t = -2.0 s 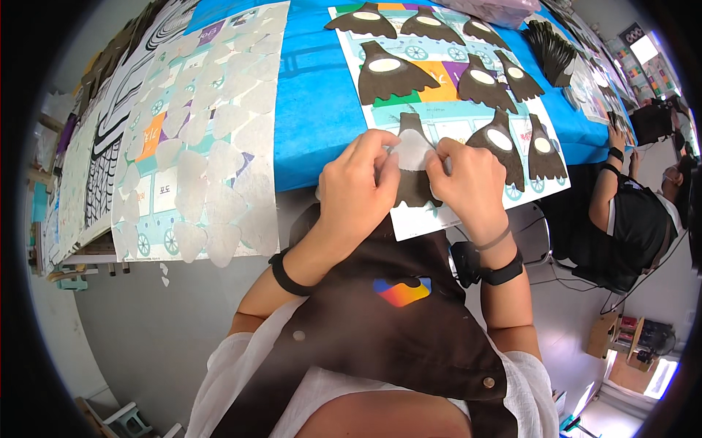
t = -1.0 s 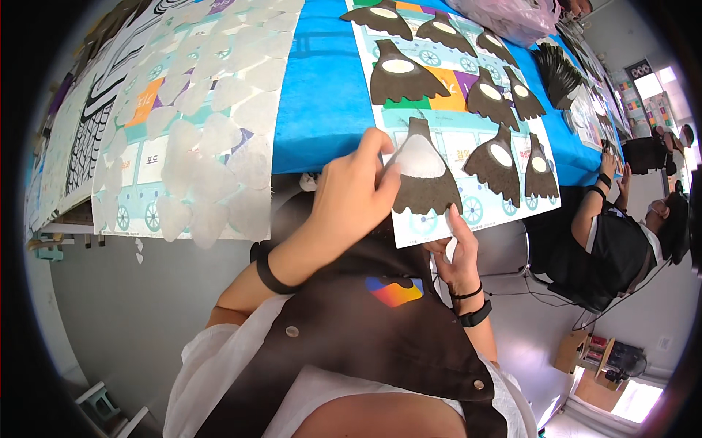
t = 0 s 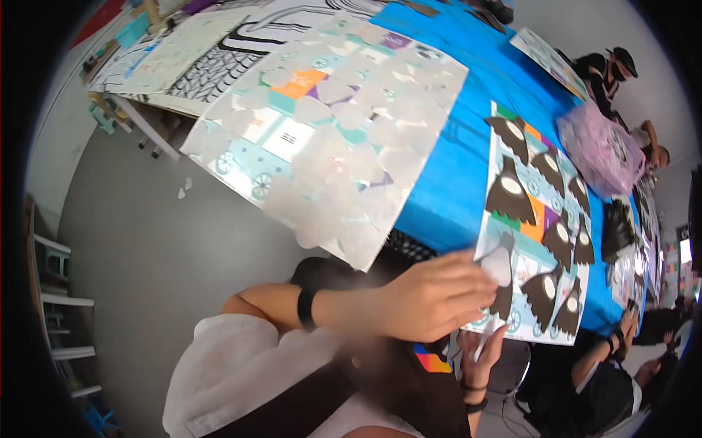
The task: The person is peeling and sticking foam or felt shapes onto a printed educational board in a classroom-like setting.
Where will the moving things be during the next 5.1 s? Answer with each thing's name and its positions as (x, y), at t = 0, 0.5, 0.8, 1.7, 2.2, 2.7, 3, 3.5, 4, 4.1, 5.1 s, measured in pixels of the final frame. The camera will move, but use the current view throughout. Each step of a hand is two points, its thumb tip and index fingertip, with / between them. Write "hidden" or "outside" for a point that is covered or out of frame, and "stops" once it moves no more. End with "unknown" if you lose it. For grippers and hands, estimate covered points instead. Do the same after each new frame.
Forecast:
printed board with dark felt feet: (537, 228) (534, 217) (534, 217) (534, 217) (534, 217) (534, 217) (534, 217) (532, 215) (527, 221) stops
printed board with translucent white patches: (327, 131) (327, 131) (327, 131) (327, 131) (327, 131) (327, 131) (327, 131) (327, 131) (365, 126) (373, 122) (511, 191)
dark felt webbed foot: (501, 283) hidden hidden (490, 271) stops
translucent white patch: hidden (456, 252) (362, 117) (358, 42) (358, 43) (362, 42) hidden hidden hidden hidden hidden
left hand: (471, 318)/(487, 296) (445, 291)/(441, 261) (362, 104)/(356, 105) (356, 39)/(358, 43) (347, 42)/(350, 41) (352, 44)/(355, 40) (334, 52)/(348, 52) (220, 219)/(224, 243) (258, 186)/(268, 180) (256, 181)/(264, 175) (265, 206)/(261, 201)
right hand: (496, 328)/(475, 315) (467, 221)/(461, 198) (448, 208)/(448, 160) (523, 372)/(514, 360) (511, 366)/(502, 357) (503, 367)/(495, 357) (475, 353)/(466, 348) (509, 328)/(502, 305) (495, 319)/(482, 304) (493, 317)/(478, 305) (499, 302)/(476, 302)

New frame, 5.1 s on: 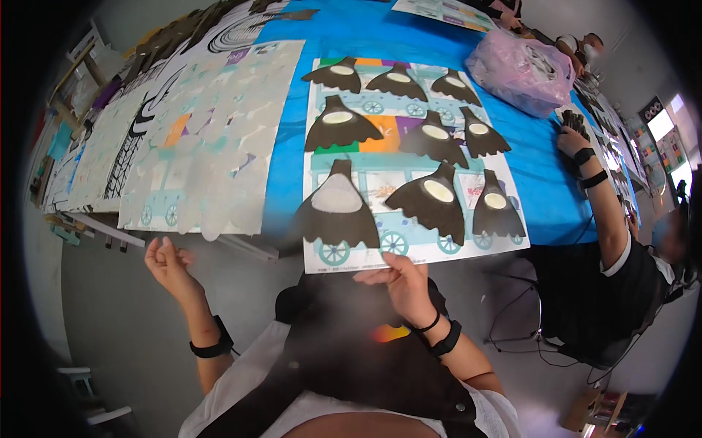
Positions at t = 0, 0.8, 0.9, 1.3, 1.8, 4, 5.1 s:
dark felt webbed foot: (432, 200) (432, 200) (432, 200) (432, 200) (432, 200) (432, 200) (386, 228)
translucent white patch: hidden hidden hidden hidden (180, 232) (316, 179) (302, 214)
left hand: (166, 237)/(167, 236) (222, 231)/(193, 219) (226, 230)/(195, 217) (174, 224)/(156, 219) (178, 248)/(168, 240) (323, 229)/(292, 167) (314, 229)/(279, 189)
right hand: (394, 250)/(367, 259) (364, 254)/(348, 269) (350, 272)/(341, 286) (344, 336)/(331, 330) (351, 325)/(342, 318) (443, 246)/(477, 240) (425, 248)/(436, 235)

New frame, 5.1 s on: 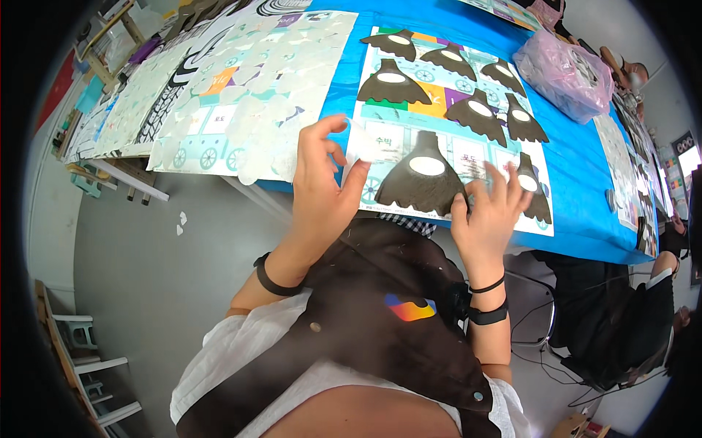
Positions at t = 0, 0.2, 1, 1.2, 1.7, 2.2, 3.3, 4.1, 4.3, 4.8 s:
dark felt webbed foot: (530, 191) (530, 191) (530, 191) (530, 191) (530, 191) (530, 191) (530, 191) (526, 194) (527, 195) (539, 175)
translucent white patch: (356, 145) (401, 165) (421, 173) (428, 156) (425, 161) (425, 163) hidden (425, 165) stops
left hand: (363, 161)/(341, 119) (378, 154)/(373, 137) (404, 181)/(397, 152) (412, 155)/(402, 144) (413, 157)/(398, 159) (413, 156)/(395, 159) (394, 197)/(399, 184) (396, 211)/(398, 180) (397, 210)/(400, 178) (331, 189)/(320, 173)
right hand: (456, 201)/(467, 190) (428, 198)/(457, 170) (447, 189)/(455, 187) (455, 165)/(463, 164) (447, 167)/(451, 172) (448, 166)/(451, 170) (403, 183)/(408, 148) (539, 200)/(555, 198) (532, 210)/(553, 199) (559, 191)/(563, 182)

